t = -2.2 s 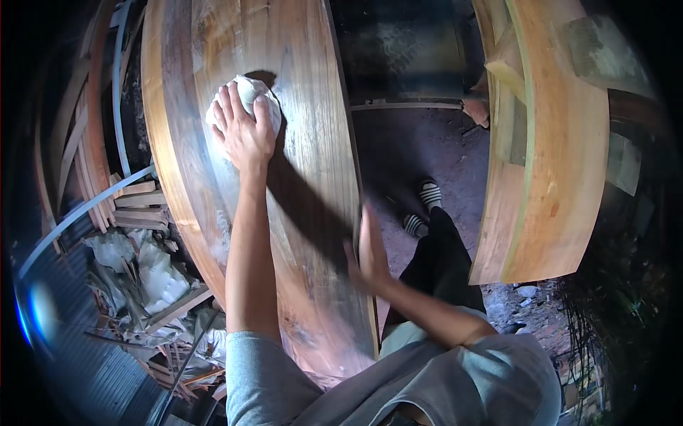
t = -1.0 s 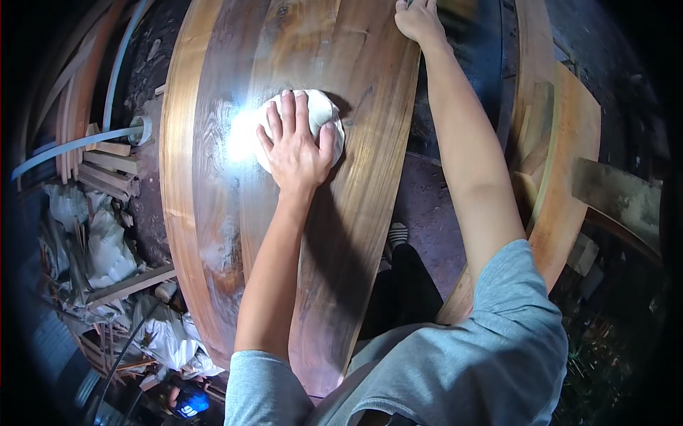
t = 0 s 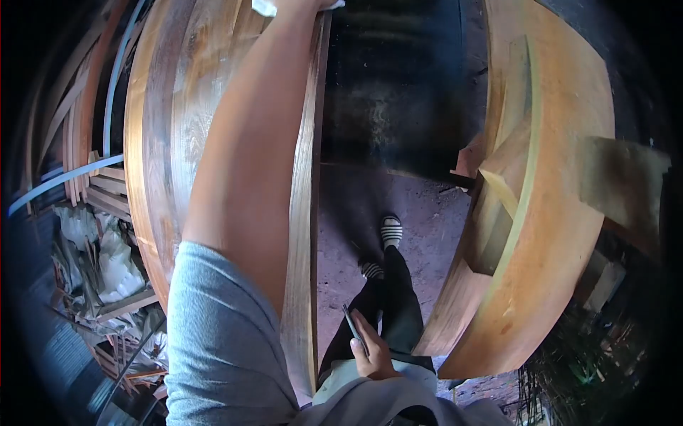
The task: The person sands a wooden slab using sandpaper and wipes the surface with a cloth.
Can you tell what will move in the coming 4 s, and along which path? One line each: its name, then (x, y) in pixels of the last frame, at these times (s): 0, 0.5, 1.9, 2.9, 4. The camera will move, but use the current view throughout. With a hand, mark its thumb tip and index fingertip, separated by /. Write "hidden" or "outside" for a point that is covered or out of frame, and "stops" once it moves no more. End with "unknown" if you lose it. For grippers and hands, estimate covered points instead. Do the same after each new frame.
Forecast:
white cloth: (267, 7) (281, 67) hidden hidden hidden
gray sandpaper block: (355, 330) (356, 339) (581, 327) (646, 140) hidden
left hand: outside (326, 75)/(308, 17) (432, 389)/(420, 378) (577, 206)/(567, 197) unknown
right hand: (356, 339)/(357, 315) (361, 355)/(360, 332) (581, 331)/(581, 319) (648, 136)/(645, 138) unknown

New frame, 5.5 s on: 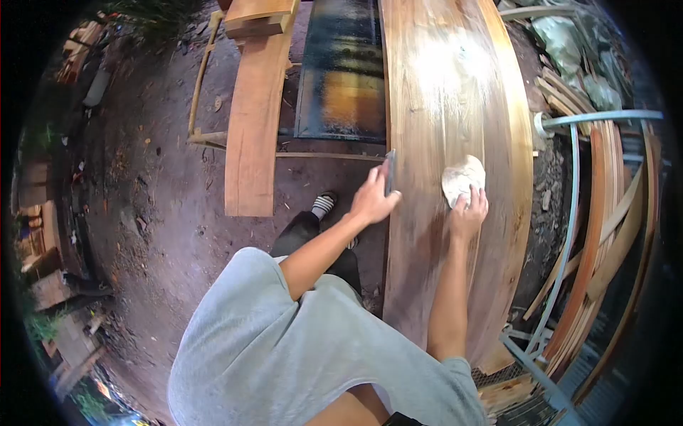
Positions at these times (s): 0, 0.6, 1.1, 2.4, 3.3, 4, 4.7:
white cloth: (463, 180) (464, 174) (465, 168) (468, 165) (467, 180) (455, 253) (449, 253)
gray sandpaper block: (390, 173) (395, 135) (389, 134) (384, 30) (387, 234) (389, 208) (387, 204)
left hand: (395, 195)/(381, 158) (408, 145)/(385, 117) (402, 139)/(384, 115) (391, 31)/(375, 17) (398, 231)/(385, 202) (400, 223)/(386, 197) (395, 224)/(383, 200)
right hand: (466, 196)/(474, 184) (441, 166)/(465, 155) (442, 161)/(464, 150) (443, 159)/(465, 149) (444, 170)/(467, 161) (433, 235)/(457, 228) (432, 234)/(455, 227)

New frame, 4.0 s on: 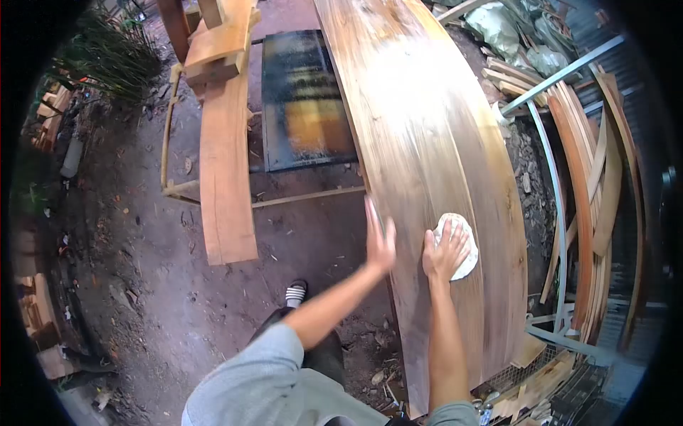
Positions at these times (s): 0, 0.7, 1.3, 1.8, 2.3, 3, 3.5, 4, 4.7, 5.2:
white cloth: (457, 245) (451, 247) (449, 248) (448, 246) (448, 246) (450, 265) (449, 344) (452, 348) (453, 358) (453, 359)
gray sandpaper block: (376, 216) (372, 213) (367, 187) (368, 201) (389, 296) (409, 379) (407, 375) (411, 404) (412, 403) (412, 392)
left hand: (391, 228)/(370, 207) (387, 230)/(368, 211) (381, 199)/(359, 182) (376, 213)/(361, 195) (400, 310)/(384, 286) (417, 385)/(401, 364) (419, 384)/(403, 366) (421, 408)/(407, 395) (422, 410)/(407, 396) (421, 399)/(406, 385)
right hand: (429, 234)/(451, 219) (427, 234)/(448, 220) (427, 234)/(449, 221) (427, 235)/(447, 220) (427, 235)/(448, 220) (428, 263)/(444, 244) (442, 343)/(457, 329) (445, 349)/(457, 340) (440, 357)/(446, 353) (443, 358)/(458, 347)

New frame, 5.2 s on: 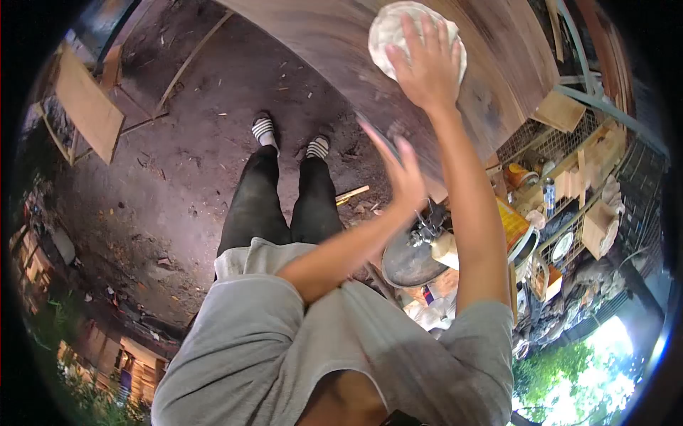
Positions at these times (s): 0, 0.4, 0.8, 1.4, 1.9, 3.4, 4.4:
white cloth: (414, 45) (420, 166) (316, 69) (346, 106) outside hidden (312, 219)
gray sandpaper block: (382, 138) (224, 46) (187, 177) (191, 171) (187, 161) (177, 159) (238, 55)
left hand: (406, 147)/(368, 131) (227, 59)/(220, 48) (190, 179)/(184, 174) (191, 175)/(189, 169) (185, 166)/(186, 162) (176, 162)/(179, 157) (230, 81)/(247, 51)
right hand: (390, 49)/(404, 18) (404, 182)/(413, 152) (309, 84)/(288, 37) (334, 117)/(347, 64) unknown

